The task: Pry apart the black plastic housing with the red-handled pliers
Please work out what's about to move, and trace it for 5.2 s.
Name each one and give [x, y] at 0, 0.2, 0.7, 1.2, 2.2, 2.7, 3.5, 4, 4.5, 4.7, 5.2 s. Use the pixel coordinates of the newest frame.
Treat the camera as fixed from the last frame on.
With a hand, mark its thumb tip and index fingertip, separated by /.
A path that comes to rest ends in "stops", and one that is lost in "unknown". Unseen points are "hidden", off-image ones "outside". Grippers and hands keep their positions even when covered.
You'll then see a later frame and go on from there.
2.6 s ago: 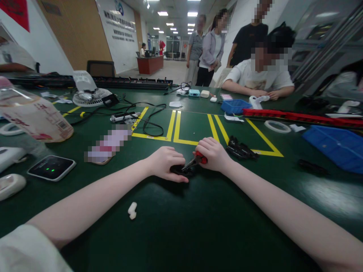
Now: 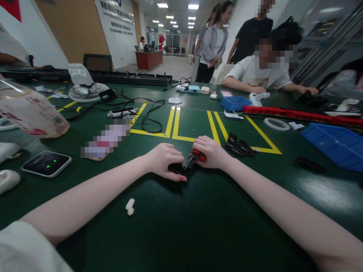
red-handled pliers: [197, 156] [197, 157] [197, 156] [198, 153] [201, 149] [198, 153] [199, 153] [198, 152] [199, 152] [199, 150] [199, 149]
black plastic housing: [179, 168] [179, 168] [179, 165] [182, 160] [181, 162] [181, 163] [180, 160] [180, 160] [180, 158] [180, 155] [179, 152]
left hand: [186, 181]/[175, 167] [186, 180]/[174, 166] [186, 176]/[177, 162] [189, 170]/[181, 157] [188, 171]/[180, 160] [187, 171]/[175, 163] [188, 168]/[176, 159] [188, 167]/[177, 158] [189, 168]/[178, 156] [189, 163]/[177, 153] [187, 161]/[179, 149]
right hand: [193, 156]/[194, 155] [193, 157]/[194, 155] [194, 155]/[196, 155] [195, 153]/[196, 152] [196, 151]/[197, 147] [195, 153]/[194, 152] [195, 152]/[197, 152] stops

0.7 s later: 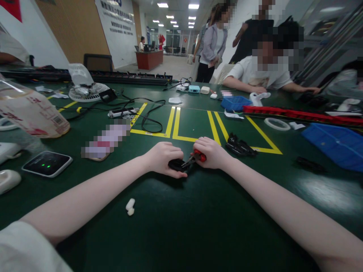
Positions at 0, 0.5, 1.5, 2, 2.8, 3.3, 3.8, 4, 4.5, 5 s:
red-handled pliers: [197, 156] [198, 154] [201, 149] [198, 153] [199, 153] [199, 152] [199, 152] [199, 150] stops
black plastic housing: [179, 165] [182, 160] [181, 162] [181, 164] [180, 161] [180, 160] [180, 158] [180, 155] stops
left hand: [186, 176]/[177, 163] [189, 171]/[181, 158] [189, 171]/[180, 160] [188, 171]/[175, 163] [188, 168]/[176, 160] [188, 167]/[177, 158] [189, 168]/[178, 156] [189, 164]/[178, 153] [187, 161]/[179, 149] [186, 158]/[182, 148]
right hand: [194, 156]/[196, 155] [195, 153]/[196, 152] [196, 151]/[198, 148] [195, 154]/[195, 152] [195, 152]/[197, 152] [195, 151]/[196, 151] [196, 152]/[197, 151] stops

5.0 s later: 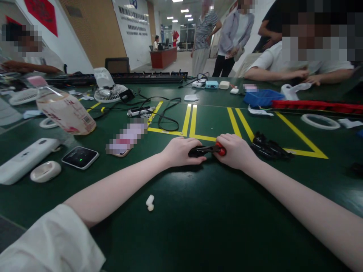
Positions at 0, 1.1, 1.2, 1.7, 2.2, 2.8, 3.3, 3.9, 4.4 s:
black plastic housing: [197, 153] [198, 152] [197, 152] [198, 153] [200, 158] [201, 159] [200, 159] [191, 160] [190, 159]
left hand: [205, 159]/[200, 148] [206, 159]/[200, 151] [206, 160]/[200, 148] [207, 161]/[197, 151] [208, 169]/[201, 158] [207, 172]/[204, 157] [207, 171]/[200, 158] [200, 171]/[199, 157] [194, 167]/[197, 155]
right hand: [216, 150]/[219, 150] [216, 149]/[218, 149] [217, 149]/[218, 149] [217, 148]/[219, 148] [214, 153]/[215, 151] [212, 152]/[211, 143] [213, 152]/[210, 144] [213, 153]/[213, 150] [214, 153]/[215, 149]

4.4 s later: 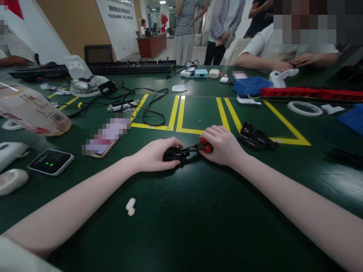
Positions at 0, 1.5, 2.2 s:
red-handled pliers: [204, 146] [220, 193] [220, 193]
black plastic housing: [175, 154] [185, 162] [183, 162]
black plastic housing half: hidden [208, 170] [253, 146]
left hand: [179, 163]/[182, 149] [192, 172]/[194, 160] [188, 166]/[193, 160]
right hand: [200, 147]/[201, 142] [199, 176]/[195, 167] [239, 147]/[243, 143]

